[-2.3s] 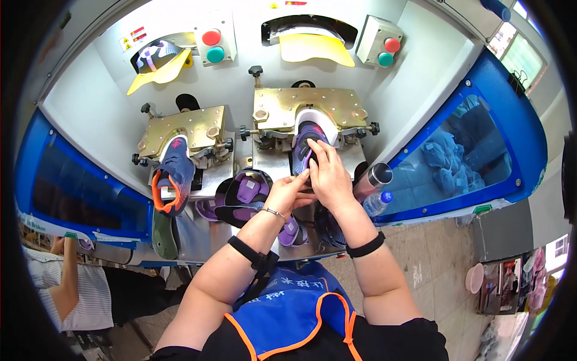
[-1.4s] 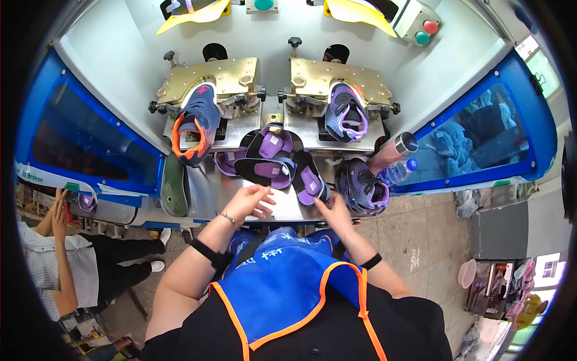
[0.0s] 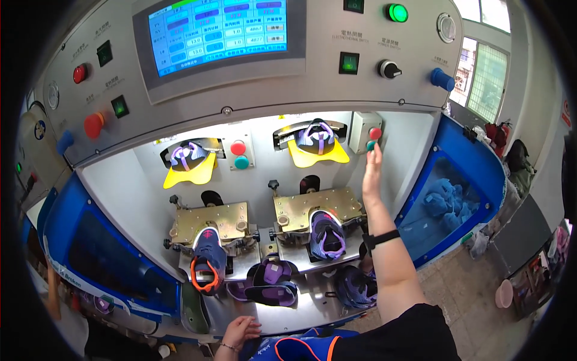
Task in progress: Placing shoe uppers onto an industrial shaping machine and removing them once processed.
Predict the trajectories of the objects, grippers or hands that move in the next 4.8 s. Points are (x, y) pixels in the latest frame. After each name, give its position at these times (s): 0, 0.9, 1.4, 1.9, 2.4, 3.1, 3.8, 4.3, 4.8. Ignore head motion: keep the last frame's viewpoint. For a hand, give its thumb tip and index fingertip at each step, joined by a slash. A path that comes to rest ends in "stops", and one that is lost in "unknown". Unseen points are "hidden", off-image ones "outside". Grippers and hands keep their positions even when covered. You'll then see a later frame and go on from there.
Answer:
purple and black shoe upper: (271, 294) (270, 292) (266, 291) (248, 300) stops
left hand: (249, 318)/(253, 319) (248, 322)/(253, 323) (202, 300)/(213, 302) (187, 279)/(194, 281) (210, 274)/(207, 270) (213, 276)/(209, 273) stops
right hand: (373, 153)/(376, 144) (287, 296)/(294, 283) (298, 311)/(294, 301) (278, 321)/(279, 311) (272, 335)/(257, 320) stops

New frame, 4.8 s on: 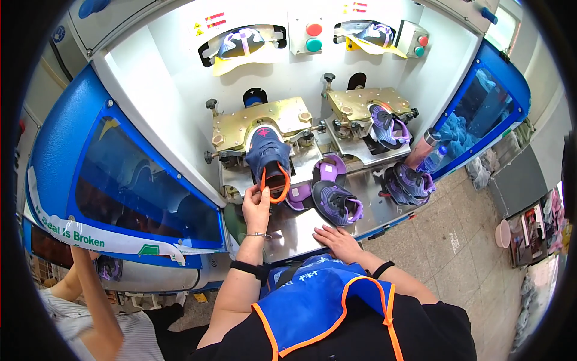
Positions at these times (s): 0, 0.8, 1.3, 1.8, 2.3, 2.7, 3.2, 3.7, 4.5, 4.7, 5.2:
navy shoe upper with orange lining: (269, 163) (279, 185) (298, 229) (298, 237) (257, 312) outside outside outside hidden hidden hidden
green shoe last: (234, 223) (234, 223) (234, 223) (234, 223) (234, 223) (246, 235) (313, 322) outside hidden hidden hidden
left hand: (267, 188)/(260, 187) (276, 209)/(258, 194) (290, 240)/(269, 217) (280, 261)/(261, 246) (280, 329)/(256, 335) outside outside outside outside unknown

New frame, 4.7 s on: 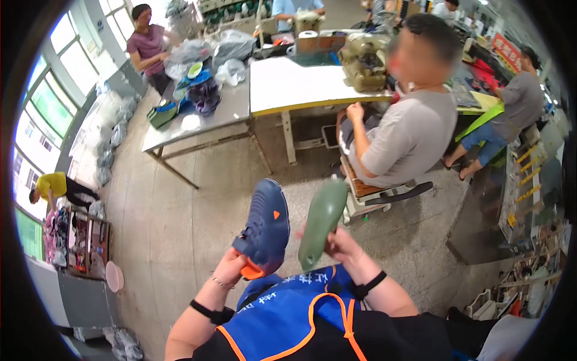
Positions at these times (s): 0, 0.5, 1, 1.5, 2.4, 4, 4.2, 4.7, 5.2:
navy shoe upper with orange lining: (265, 227) (258, 150) (284, 108) (304, 90) (327, 76) hidden hidden hidden hidden
green shoe last: (323, 222) (249, 161) (277, 117) (298, 89) (328, 76) stops
bunch of purple and black shoe uppers: (202, 91) (202, 91) (202, 91) (202, 91) (202, 91) (202, 89) (191, 83) (195, 91) (208, 101)
small stack of purple and black shoe uppers: (206, 105) (206, 105) (206, 105) (206, 105) (206, 105) (206, 98) (203, 96) (203, 96) (213, 94)
bunch of blue and lime shoe uppers: (193, 78) (193, 78) (193, 78) (193, 78) (193, 78) (193, 78) (196, 72) (214, 78) (214, 78)
left hand: (254, 250)/(258, 239) (243, 158)/(242, 139) (269, 109)/(273, 101) (299, 86)/(302, 93) (287, 109)/(286, 97) (201, 88)/(202, 93) (189, 80)/(190, 82) (185, 92)/(188, 94) (206, 102)/(209, 104)
right hand: (327, 234)/(310, 219) (278, 131)/(251, 137) (294, 99)/(281, 102) (314, 87)/(307, 91) (283, 128)/(285, 132) (217, 91)/(216, 95) (204, 65)/(208, 67) (214, 84)/(216, 77) (212, 107)/(218, 103)

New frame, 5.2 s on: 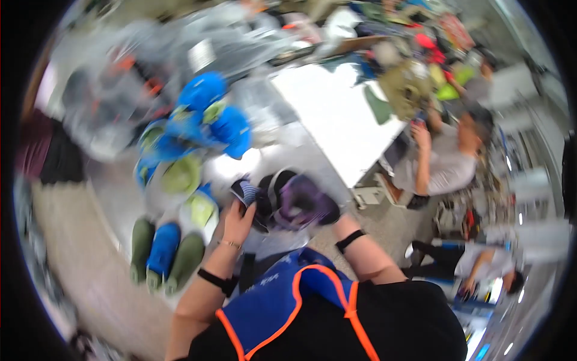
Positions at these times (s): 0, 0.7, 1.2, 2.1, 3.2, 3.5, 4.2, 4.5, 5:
purple and black shoe upper: hidden hidden hidden (469, 337) (469, 337) (469, 337) (464, 344) (463, 326) (461, 329)
bunch of purple and black shoe uppers: (255, 200) (318, 251) (378, 320) (398, 327) (442, 329) stops
small stack of purple and black shoe uppers: (304, 201) (366, 271) (402, 360) (389, 354) (434, 347) stops
left hand: (255, 205)/(249, 199) (308, 247)/(304, 233) (376, 311)/(374, 310) (396, 326)/(392, 324) (439, 329)/(440, 323) (437, 328)/(437, 326) (451, 326)/(449, 327) (458, 321)/(453, 324) (460, 324)/(458, 326)
right hand: (295, 217)/(289, 200) (352, 264)/(351, 254) (394, 351)/(395, 345) (382, 353)/(380, 351) (427, 343)/(421, 348) (422, 348)/(418, 351) (463, 343)/(464, 343) (459, 326)/(459, 329) (461, 325)/(461, 327)

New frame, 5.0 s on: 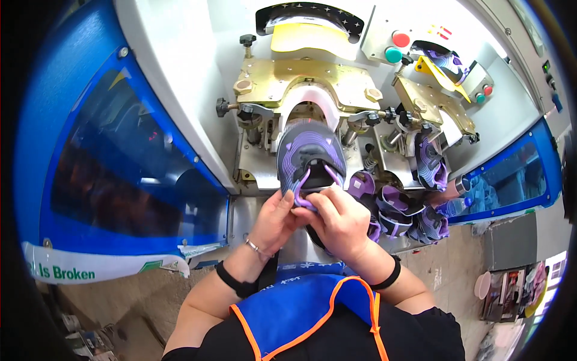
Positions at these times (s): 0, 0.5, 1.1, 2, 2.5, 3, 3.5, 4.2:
purple and black shoe upper: (311, 164) (305, 154) (302, 148) (299, 150) (302, 154) (280, 210) (261, 217) (280, 232)
left hand: (287, 194)/(304, 190) (280, 168)/(300, 171) (275, 163)/(294, 167) (275, 167)/(295, 176) (275, 178)/(289, 183) (263, 241)/(273, 220) (237, 248)/(252, 261) (256, 258)/(268, 266)
right hand: (301, 214)/(313, 202) (290, 191)/(297, 157) (283, 170)/(293, 147) (286, 170)/(295, 151) (287, 180)/(298, 159) (316, 270)/(313, 250) (335, 287)/(329, 282) (340, 255)/(332, 256)

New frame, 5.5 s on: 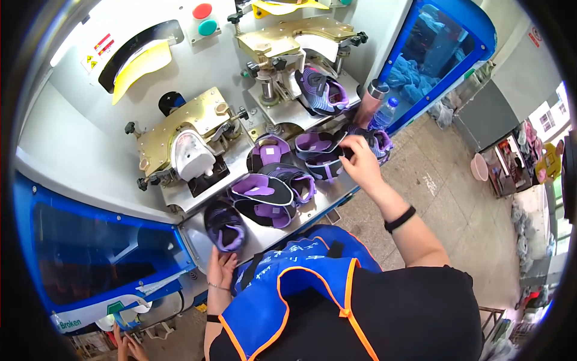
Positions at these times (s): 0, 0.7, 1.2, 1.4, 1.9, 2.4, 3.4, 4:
purple and black shoe upper: (322, 90) (322, 90) (322, 90) (322, 90) (322, 90) (322, 90) (331, 90) (368, 136)
purple and black shoe upper: (225, 226) (228, 233) (228, 233) (228, 233) (228, 233) (228, 233) (240, 256) (333, 161)
purple and black shoe upper: (319, 145) (265, 171) (153, 118) (150, 66) (139, 54) stops
left hand: (213, 248)/(222, 248) (274, 188)/(267, 168) (174, 211)/(182, 187) (184, 234)/(195, 222) (188, 244)/(198, 238) (234, 250)/(216, 246) (226, 274)/(217, 261) (296, 216)/(282, 183)
right hand: (343, 161)/(341, 147) (311, 183)/(312, 156) (206, 133)/(194, 122) (163, 64)/(166, 58) (152, 59)/(163, 36) (198, 90)/(204, 76) (342, 119)/(344, 105) (380, 147)/(384, 139)

